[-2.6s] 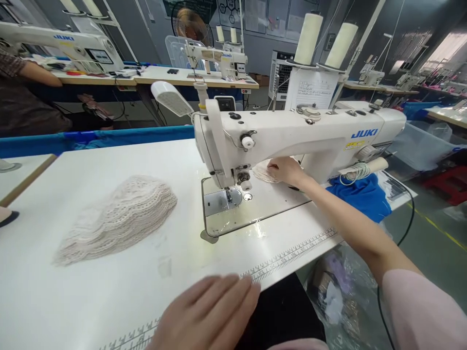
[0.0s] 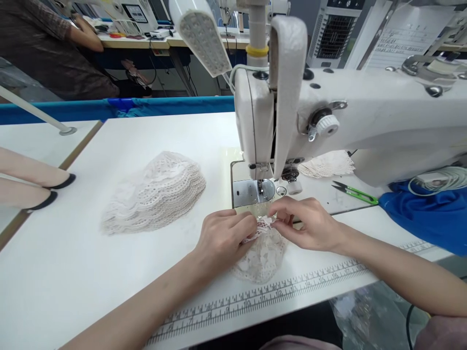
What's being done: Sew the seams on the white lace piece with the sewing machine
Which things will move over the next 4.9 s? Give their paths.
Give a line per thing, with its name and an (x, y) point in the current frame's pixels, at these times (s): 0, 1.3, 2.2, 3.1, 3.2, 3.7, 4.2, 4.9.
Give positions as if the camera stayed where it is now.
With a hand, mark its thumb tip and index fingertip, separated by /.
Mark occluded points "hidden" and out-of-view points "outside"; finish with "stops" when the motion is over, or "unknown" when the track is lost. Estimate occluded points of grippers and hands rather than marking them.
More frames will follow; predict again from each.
white lace piece: (261, 253) (264, 252) (267, 255) (266, 246) (268, 246) (269, 233) (266, 232) (266, 225)
left hand: (255, 223)/(245, 243) (257, 230)/(254, 245) (259, 228)/(271, 228) (256, 224)/(259, 209) (257, 227)/(265, 217) (262, 229)/(271, 215) (261, 223)/(269, 210) (261, 216)/(268, 202)
right hand: (277, 222)/(268, 218) (279, 226)/(274, 225) (279, 242)/(280, 241) (269, 206)/(265, 209) (268, 204)/(264, 208) (288, 188)/(291, 188) (275, 208)/(267, 199) (274, 202)/(271, 194)

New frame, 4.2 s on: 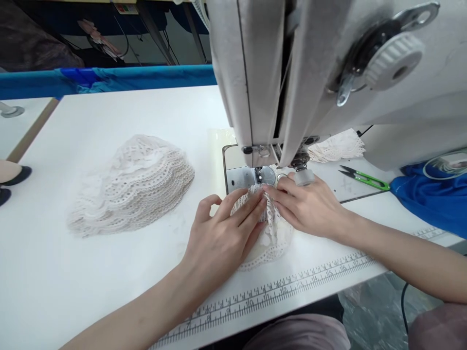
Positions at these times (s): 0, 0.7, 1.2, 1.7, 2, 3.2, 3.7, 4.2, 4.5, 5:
white lace piece: (267, 227) (267, 218) (266, 214) (263, 201) (258, 200) (260, 197) (260, 192) (259, 187) (256, 181) (254, 178)
left hand: (261, 218)/(270, 202) (261, 209)/(268, 193) (261, 207)/(267, 191) (257, 216)/(258, 203) (252, 236)/(252, 237) (257, 224)/(271, 215) (255, 220)/(271, 208) (254, 205)/(267, 194) (254, 200)/(266, 190) (258, 208)/(269, 200)
right hand: (277, 199)/(267, 189) (275, 192)/(270, 182) (276, 191)/(268, 176) (280, 200)/(277, 195) (287, 212)/(286, 217) (281, 210)/(281, 216) (281, 205)/(276, 212) (279, 191)/(276, 198) (277, 188)/(273, 195) (277, 193)/(274, 199)

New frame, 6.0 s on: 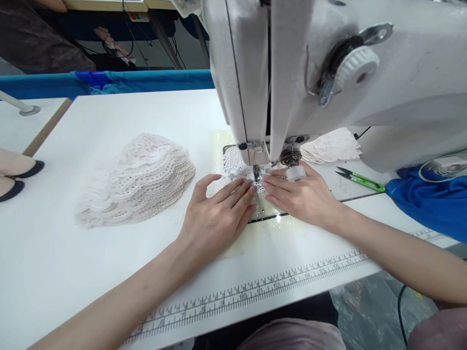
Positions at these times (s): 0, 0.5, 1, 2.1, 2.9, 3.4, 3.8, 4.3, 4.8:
white lace piece: (244, 169) (235, 163) (235, 160) (265, 208) (263, 198) (263, 193) (261, 192) (259, 189) (257, 184)
left hand: (253, 203)/(261, 192) (254, 197)/(261, 186) (250, 195)/(258, 178) (258, 205)/(264, 191) (262, 221)/(263, 201) (254, 212)/(263, 197) (248, 212)/(260, 198) (247, 203)/(258, 191) (261, 221)/(263, 198)
right hand: (268, 193)/(265, 185) (267, 190)/(271, 186) (266, 189)/(270, 184) (278, 186)/(269, 183) (279, 192)/(267, 193) (281, 197)/(267, 202) (280, 199)/(268, 205) (277, 195)/(263, 198) (272, 198)/(263, 195)

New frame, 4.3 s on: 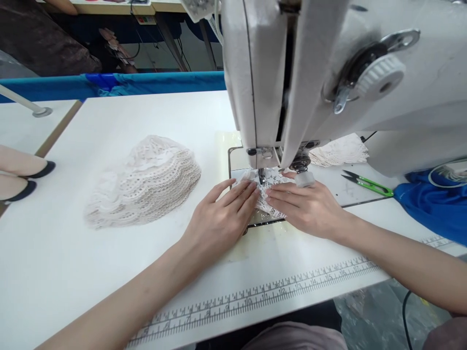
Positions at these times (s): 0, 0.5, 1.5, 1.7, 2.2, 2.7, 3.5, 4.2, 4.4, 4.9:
white lace piece: (265, 192) (262, 187) (254, 176) (251, 173) (244, 163) (244, 177) (249, 229) (247, 239) (253, 230) (255, 231)
left hand: (253, 206)/(263, 194) (267, 224)/(269, 201) (263, 214)/(263, 194) (264, 211)/(265, 191) (263, 202)/(260, 180) (265, 223)/(269, 208) (247, 195)/(244, 205) (249, 208)/(258, 203) (256, 213)/(254, 207) (248, 213)/(248, 218)
right hand: (283, 199)/(269, 201) (278, 202)/(268, 198) (283, 195)/(269, 193) (282, 191)/(268, 189) (288, 186)/(277, 188) (293, 185)/(281, 190) (268, 218)/(267, 217) (271, 211)/(272, 200) (270, 210)/(272, 204) (272, 215)/(265, 215)

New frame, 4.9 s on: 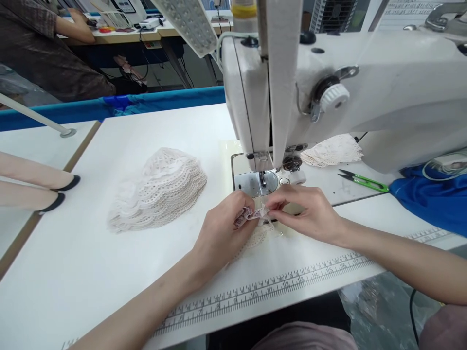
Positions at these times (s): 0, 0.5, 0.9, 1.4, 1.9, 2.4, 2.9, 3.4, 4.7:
white lace piece: (257, 227) (255, 230) (250, 233) (255, 263) (263, 207) (261, 200) (261, 210) (259, 199) (262, 196)
left hand: (251, 212)/(250, 216) (254, 216)/(250, 226) (254, 216)/(256, 211) (273, 226)/(271, 231) (268, 220)/(271, 207) (268, 214)/(273, 198) (271, 224)/(278, 209) (265, 212)/(274, 197) (265, 206)/(272, 193)
right hand: (272, 212)/(265, 212) (275, 214)/(260, 216) (274, 220)/(269, 222) (275, 217)/(275, 219) (268, 196)/(269, 198) (282, 194)/(274, 193) (280, 201)/(263, 191) (286, 196)/(274, 190) (283, 196)/(275, 193)

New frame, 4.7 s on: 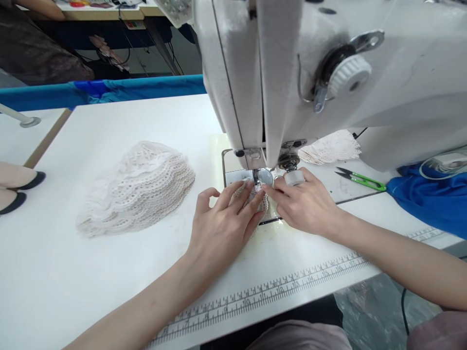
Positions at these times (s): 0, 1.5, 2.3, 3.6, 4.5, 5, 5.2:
white lace piece: (255, 196) (253, 189) (240, 191) (238, 186) (234, 182) (233, 178) (231, 174)
left hand: (259, 207)/(266, 193) (257, 192)/(253, 208) (251, 218)/(266, 206) (254, 215)/(265, 203) (259, 207)/(261, 193) (258, 203)/(259, 189) (258, 203)/(258, 188)
right hand: (278, 196)/(270, 192) (265, 188)/(263, 187) (272, 199)/(269, 207) (268, 203)/(263, 196) (265, 199)/(264, 191) stops

